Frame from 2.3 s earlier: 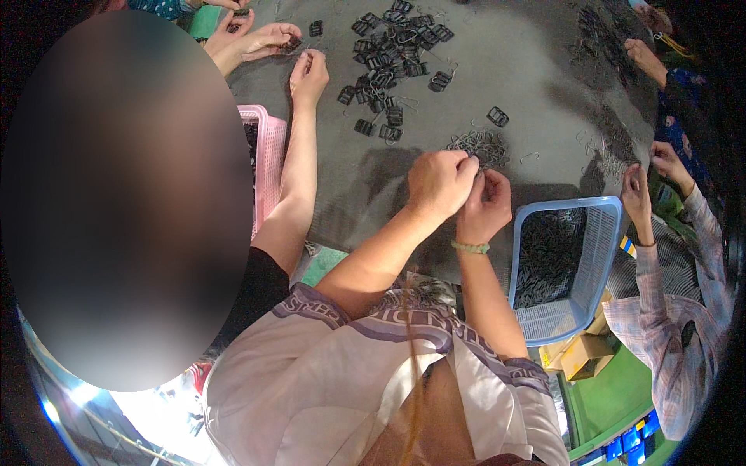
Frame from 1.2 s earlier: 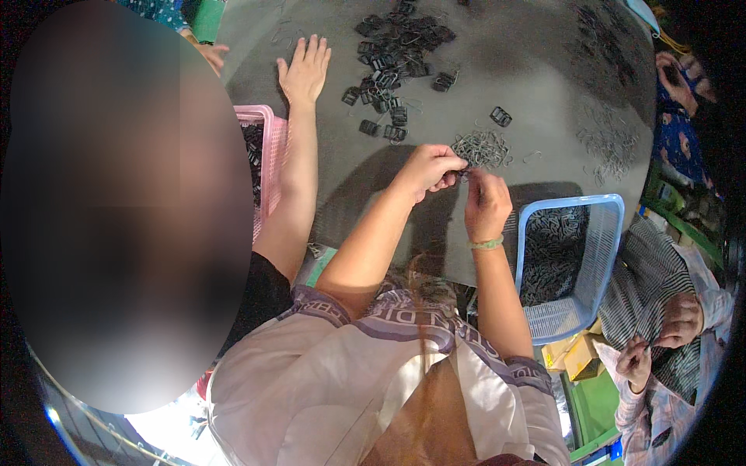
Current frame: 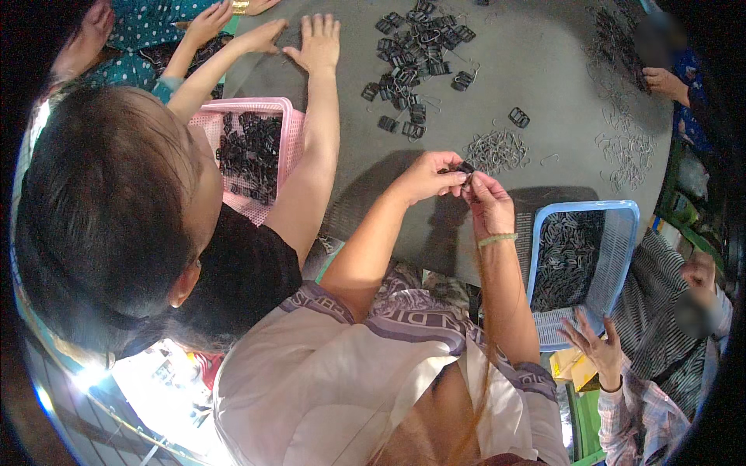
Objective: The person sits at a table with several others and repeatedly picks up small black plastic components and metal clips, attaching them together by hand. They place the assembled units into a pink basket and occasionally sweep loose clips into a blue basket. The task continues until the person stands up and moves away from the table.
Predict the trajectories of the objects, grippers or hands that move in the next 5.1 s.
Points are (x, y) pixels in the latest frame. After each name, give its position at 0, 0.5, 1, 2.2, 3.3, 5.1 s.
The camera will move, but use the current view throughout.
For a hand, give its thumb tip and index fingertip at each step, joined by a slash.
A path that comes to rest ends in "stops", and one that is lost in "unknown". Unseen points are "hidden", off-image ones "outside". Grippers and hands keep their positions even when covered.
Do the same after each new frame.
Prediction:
black plastic buckle: (463, 170) (441, 154) hidden hidden hidden hidden
left hand: (465, 174)/(467, 172) (439, 161)/(440, 154) (415, 139)/(408, 119) (393, 152)/(387, 136) (445, 204)/(430, 165) (437, 137)/(438, 116)
right hand: (476, 179)/(475, 170) (478, 186)/(478, 182) (472, 198)/(515, 176) (469, 196)/(508, 169) (485, 214)/(516, 195) unknown

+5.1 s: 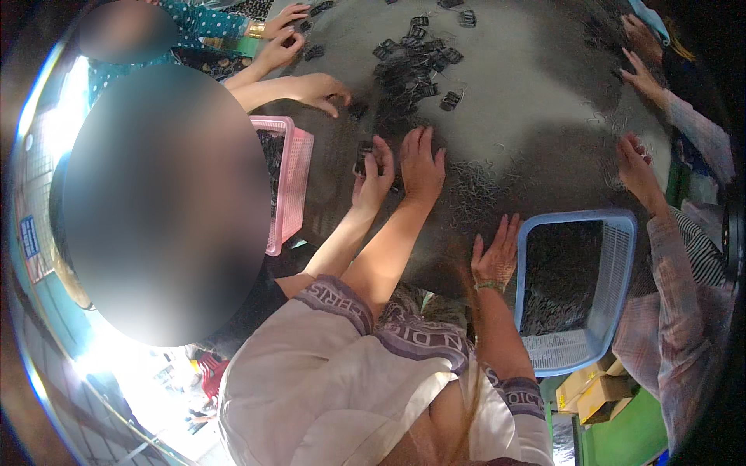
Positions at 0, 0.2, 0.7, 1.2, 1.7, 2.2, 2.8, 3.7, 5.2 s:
black plastic buckle: (450, 101) (450, 101) (450, 101) (453, 114) (456, 128) (464, 140) (441, 144) hidden hidden
left hand: (433, 158)/(433, 137) (426, 175)/(423, 158) (488, 179)/(484, 155) (470, 109)/(462, 90) (460, 135)/(461, 124) (465, 142)/(466, 134) (438, 149)/(438, 140) (466, 142)/(459, 127) (507, 111)/(505, 86)

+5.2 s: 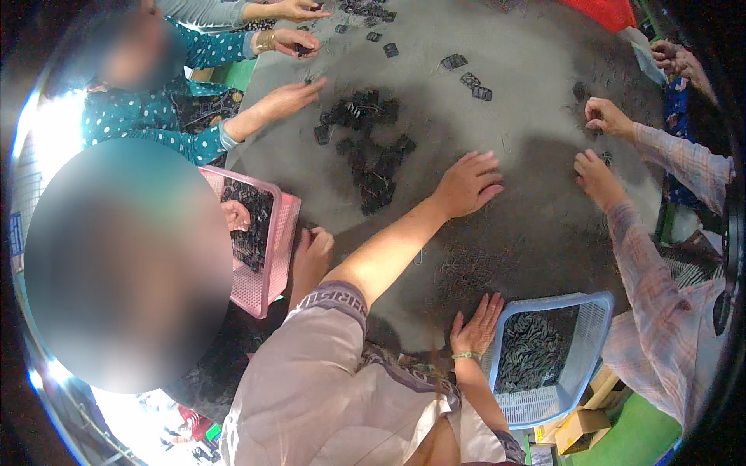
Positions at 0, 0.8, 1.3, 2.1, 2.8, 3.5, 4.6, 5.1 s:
black plastic buckle: (453, 61) (466, 76) (468, 87) (439, 98) (435, 133) hidden hidden hidden
black plastic buckle: (481, 93) (481, 93) (481, 93) (469, 114) (463, 146) (390, 226) hidden hidden
left hand: (494, 183)/(495, 156) (468, 84)/(460, 71) (477, 99)/(471, 85) (454, 109)/(451, 97) (455, 139)/(451, 138) (381, 219)/(385, 210) (501, 212)/(517, 197) (496, 126)/(495, 95)

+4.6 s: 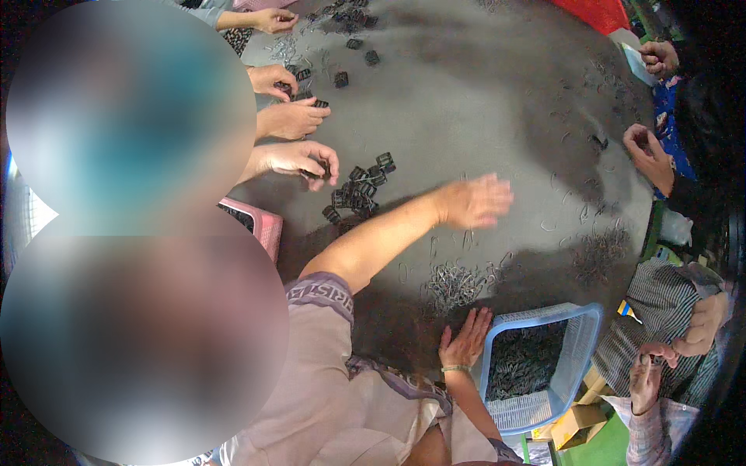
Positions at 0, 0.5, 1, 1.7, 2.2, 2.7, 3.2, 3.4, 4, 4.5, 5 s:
pile of metal clips: (457, 284) (457, 284) (457, 284) (432, 320) (438, 321) (439, 317) (449, 358) (452, 394) hidden hidden hidden
left hand: (492, 224)/(508, 208) (487, 134)/(486, 101) (473, 301)/(489, 296) (446, 328)/(481, 312) (416, 330)/(460, 308) (414, 305)/(432, 265) (445, 357)/(475, 351) (457, 395)/(476, 390) (514, 371)/(515, 367) (508, 338)/(507, 333) (465, 434)/(468, 432)
right hand: (448, 329)/(475, 310) (446, 331)/(473, 312) (446, 323)/(476, 305) (486, 380)/(474, 365) (437, 323)/(477, 307) (426, 347)/(466, 332) (441, 359)/(469, 352) (449, 393)/(470, 392) (467, 410)/(476, 410) stops

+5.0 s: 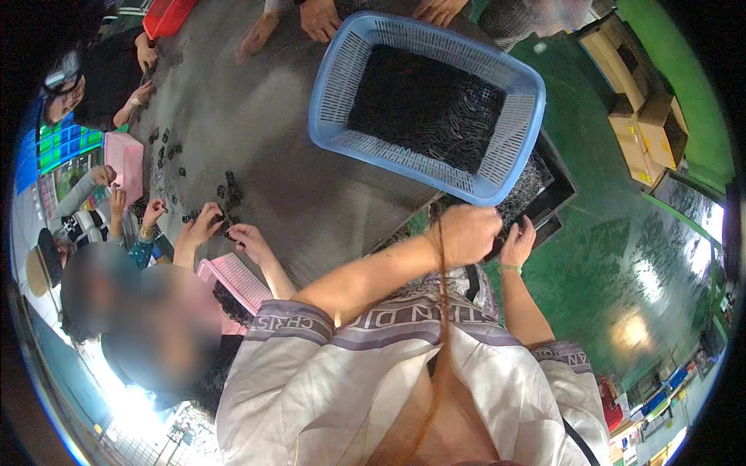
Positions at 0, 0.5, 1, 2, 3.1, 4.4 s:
left hand: (491, 236)/(491, 231) (348, 187)/(346, 179) (302, 182)/(288, 178) (262, 174)/(246, 172) (224, 198)/(219, 202) (256, 180)/(242, 179)
right hand: (515, 224)/(524, 217) (412, 228)/(411, 212) (300, 122)/(301, 92) unknown

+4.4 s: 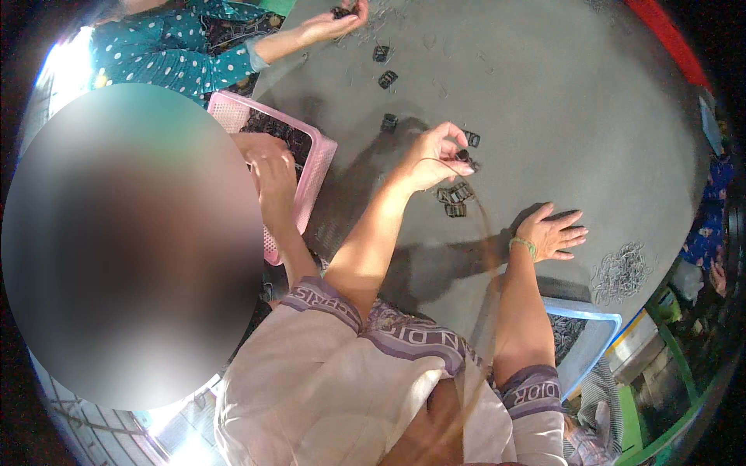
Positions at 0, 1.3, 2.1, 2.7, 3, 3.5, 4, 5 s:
black plastic buckle: (471, 139) (471, 139) (471, 139) (479, 131) (383, 97) (382, 104) hidden hidden
tangled bunch of black buckles: (455, 199) (455, 199) (455, 199) (455, 199) (455, 199) (465, 201) (465, 194) (495, 156)
left hand: (463, 165)/(457, 141) (455, 145)/(453, 136) (488, 157)/(481, 142) (460, 130)/(460, 121) (376, 105)/(372, 94) (480, 189)/(475, 181) (458, 203)/(460, 186) (489, 167)/(484, 152)

